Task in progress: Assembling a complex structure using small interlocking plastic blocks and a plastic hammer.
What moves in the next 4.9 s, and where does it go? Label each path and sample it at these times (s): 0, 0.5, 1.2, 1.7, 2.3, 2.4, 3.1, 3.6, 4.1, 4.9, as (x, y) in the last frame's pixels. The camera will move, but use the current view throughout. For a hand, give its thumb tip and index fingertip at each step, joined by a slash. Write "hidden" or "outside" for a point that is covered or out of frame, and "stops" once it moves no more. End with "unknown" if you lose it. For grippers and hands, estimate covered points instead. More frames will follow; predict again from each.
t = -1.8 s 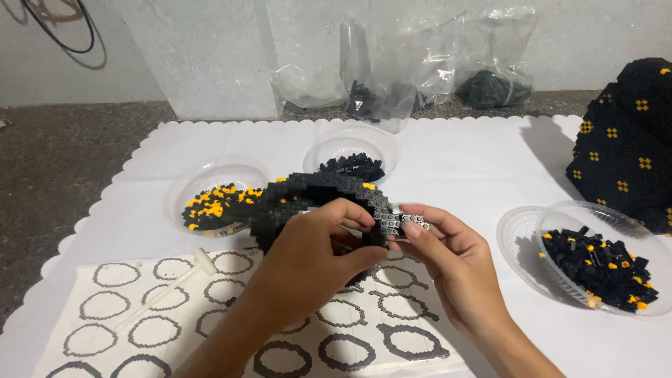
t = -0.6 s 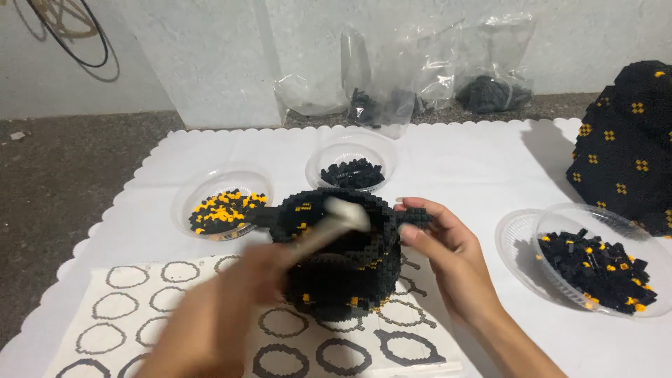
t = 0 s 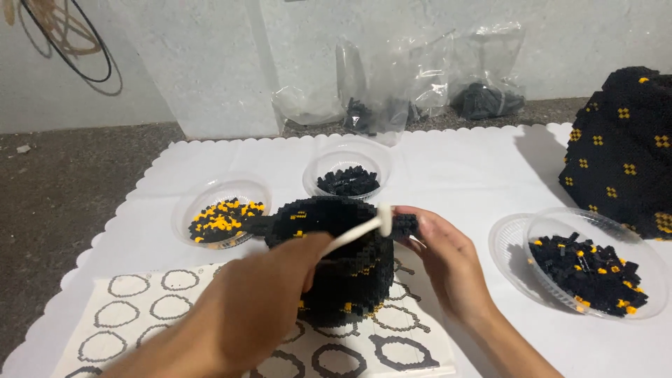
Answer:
small white plastic hammer: (342, 240) (354, 206) (368, 208) (367, 214) (363, 214) (365, 208) (373, 193) (371, 215) (369, 213) (355, 207)
left hand: (288, 284)/(326, 243) (316, 234)/(339, 225) (326, 229)/(360, 216) (328, 239)/(359, 205) (309, 237)/(355, 232) (327, 235)/(360, 202) (324, 219)/(364, 196) (331, 236)/(365, 220) (326, 234)/(359, 217) (326, 217)/(344, 229)
right hand: (418, 227)/(396, 213) (428, 216)/(398, 213) (430, 221)/(416, 229) (408, 237)/(403, 221) (407, 238)/(406, 218) (406, 238)/(403, 218) (408, 238)/(403, 221) (406, 239)/(405, 225) (407, 238)/(402, 223) (400, 243)/(398, 222)

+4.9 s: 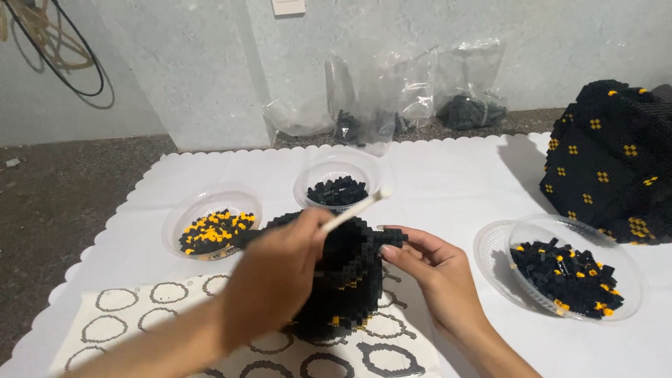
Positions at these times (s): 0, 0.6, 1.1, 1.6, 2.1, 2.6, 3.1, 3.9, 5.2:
black and yellow hollow block structure with side pegs: (322, 274) (298, 301) (305, 291) (325, 275) (328, 274) (326, 275) (327, 275) (325, 276) (319, 277)
small white plastic hammer: (342, 217) (340, 291) (335, 256) (353, 194) (344, 224) (354, 217) (352, 227) (350, 202) (329, 252)
left hand: (314, 228)/(331, 239) (309, 323)/(313, 297) (309, 284)/(318, 277) (325, 211)/(337, 224) (299, 240)/(324, 220) (302, 237)/(329, 231) (301, 252)/(323, 243) (315, 226)/(328, 232) (272, 289)/(302, 279)
right hand: (385, 251)/(385, 231) (384, 287)/(379, 255) (384, 277)/(380, 252) (388, 249)/(384, 233) (388, 249)/(383, 236) (389, 252)/(389, 240) (389, 250)/(386, 240) (387, 251)/(385, 237) (385, 251)/(380, 236)

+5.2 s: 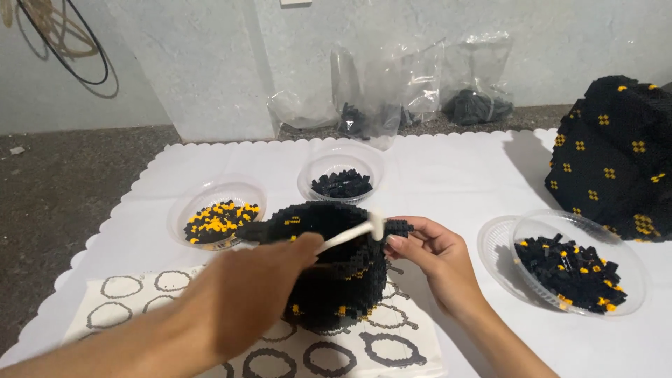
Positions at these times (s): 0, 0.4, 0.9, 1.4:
small white plastic hammer: (337, 240) (347, 222) (364, 202) (359, 220)
left hand: (280, 275)/(310, 267) (299, 241)/(312, 239) (339, 214)/(345, 210) (333, 243)/(329, 238)

